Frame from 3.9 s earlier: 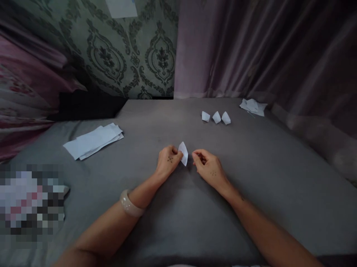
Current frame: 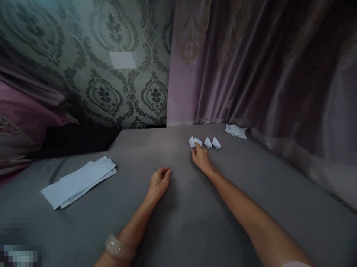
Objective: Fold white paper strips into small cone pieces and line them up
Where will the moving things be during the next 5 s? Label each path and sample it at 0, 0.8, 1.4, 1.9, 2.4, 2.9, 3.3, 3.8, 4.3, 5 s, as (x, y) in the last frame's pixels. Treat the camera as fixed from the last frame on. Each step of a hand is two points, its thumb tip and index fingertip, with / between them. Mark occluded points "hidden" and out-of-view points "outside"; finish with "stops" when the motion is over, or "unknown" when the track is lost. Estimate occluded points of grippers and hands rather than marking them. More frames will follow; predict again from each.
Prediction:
white paper sheet: hidden hidden hidden hidden hidden hidden hidden (99, 166) (100, 165) (92, 150)
left hand: (170, 171)/(171, 170) (171, 171)/(171, 171) (171, 171)/(171, 171) (170, 171)/(171, 172) (168, 175)/(168, 179) (138, 178)/(141, 179) (113, 173)/(118, 170) (114, 173)/(103, 163) (110, 168)/(101, 163) (82, 147)/(90, 146)
right hand: (193, 150)/(194, 144) (202, 147)/(200, 146) (201, 148)/(200, 146) (196, 165)/(194, 161) (171, 205)/(169, 192) (173, 200)/(170, 189) stops

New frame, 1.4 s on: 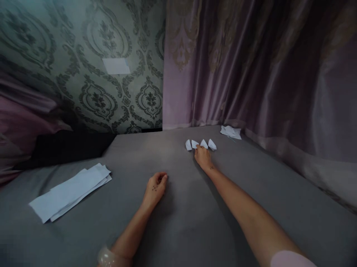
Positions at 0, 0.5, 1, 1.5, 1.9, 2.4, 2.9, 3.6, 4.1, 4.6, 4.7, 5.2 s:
white paper sheet: hidden hidden hidden hidden hidden (92, 174) (93, 172) (84, 157) (169, 190) (173, 190) (176, 194) (173, 195)
left hand: (167, 175)/(168, 175) (166, 175)/(168, 176) (164, 180)/(165, 183) (133, 183)/(136, 185) (107, 180)/(112, 176) (108, 180)/(97, 170) (104, 174)/(95, 170) (73, 154)/(82, 153) (162, 177)/(169, 177) (166, 190)/(168, 189) (163, 189)/(166, 188) (158, 208)/(169, 195)
right hand: (197, 150)/(196, 148) (192, 167)/(190, 164) (168, 210)/(165, 197) (170, 205)/(167, 194) (169, 204)/(166, 193) (169, 204)/(167, 193) (168, 204)/(166, 193) (169, 205)/(165, 195) (190, 178)/(178, 186) (182, 191)/(179, 188) (185, 189)/(181, 188) (188, 197)/(179, 194)

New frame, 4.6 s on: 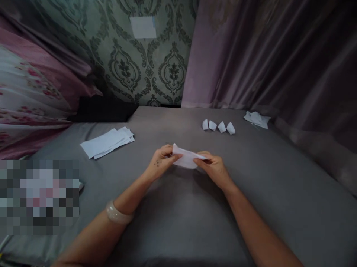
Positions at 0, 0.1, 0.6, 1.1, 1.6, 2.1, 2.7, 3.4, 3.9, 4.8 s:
left hand: (181, 155)/(182, 155) (179, 154)/(181, 154) (171, 170)/(181, 163) (178, 160)/(176, 164) (177, 157)/(173, 163) (179, 163)/(188, 157) (174, 161)/(179, 156) (181, 173)/(185, 173) (179, 166)/(185, 154) (182, 158)/(181, 157)
right hand: (195, 159)/(193, 157) (199, 158)/(194, 157) (198, 168)/(190, 164) (196, 161)/(195, 165) (197, 159)/(198, 165) (196, 165)/(182, 155) (198, 162)/(192, 153) (194, 154)/(192, 151) (192, 148)/(195, 154) (191, 156)/(191, 161)

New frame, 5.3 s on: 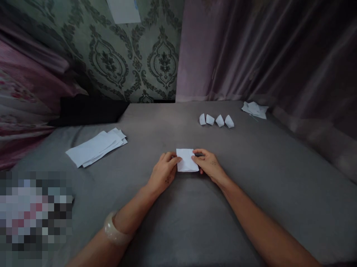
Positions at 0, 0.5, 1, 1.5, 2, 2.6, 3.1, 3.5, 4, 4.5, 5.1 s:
left hand: (175, 164)/(182, 160) (177, 165)/(184, 163) (180, 163)/(179, 164) (178, 158)/(177, 165) (178, 158)/(176, 165) (178, 158)/(176, 164) (178, 158)/(176, 158) (183, 169)/(185, 165) (173, 174)/(179, 166) (171, 166)/(176, 163) (178, 160)/(177, 159)
right hand: (192, 157)/(192, 153) (189, 174)/(187, 161) (192, 161)/(193, 167) (191, 158)/(194, 165) (191, 158)/(194, 164) (191, 157)/(195, 164) (192, 157)/(196, 162) (191, 165)/(183, 162) (181, 175)/(179, 163) (191, 165)/(192, 163) (192, 164)/(193, 165)

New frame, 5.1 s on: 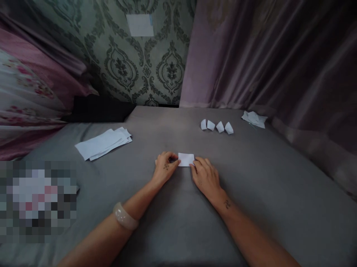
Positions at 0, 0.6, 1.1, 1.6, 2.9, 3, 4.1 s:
white paper sheet: (186, 159) (186, 157) (177, 155) (178, 157) (174, 158) stops
left hand: (179, 160)/(177, 159) (182, 163)/(183, 160) (174, 153)/(171, 151) (175, 153)/(174, 153) (172, 166)/(174, 167) stops
right hand: (192, 164)/(192, 166) (196, 161)/(188, 160) (189, 165)/(181, 165) (190, 164)/(179, 159) (182, 162)/(181, 166) (182, 161)/(182, 165) (182, 160)/(184, 163)

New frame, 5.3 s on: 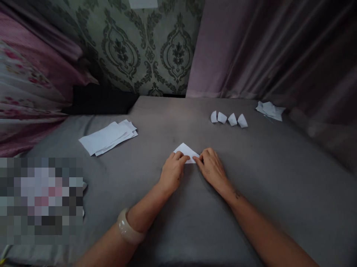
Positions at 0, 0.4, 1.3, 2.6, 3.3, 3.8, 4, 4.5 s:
left hand: (184, 162)/(191, 159) (183, 161)/(187, 155) (177, 156)/(176, 154) (190, 164)/(190, 164) (188, 157)/(187, 158) (185, 155)/(183, 156) (184, 154)/(183, 156) (183, 152)/(181, 154)
right hand: (195, 156)/(199, 159) (187, 171)/(184, 163) (188, 167)/(186, 164) (203, 168)/(191, 164) (206, 166)/(190, 159) (202, 167)/(189, 164) (201, 166)/(190, 165) (200, 166)/(191, 167)

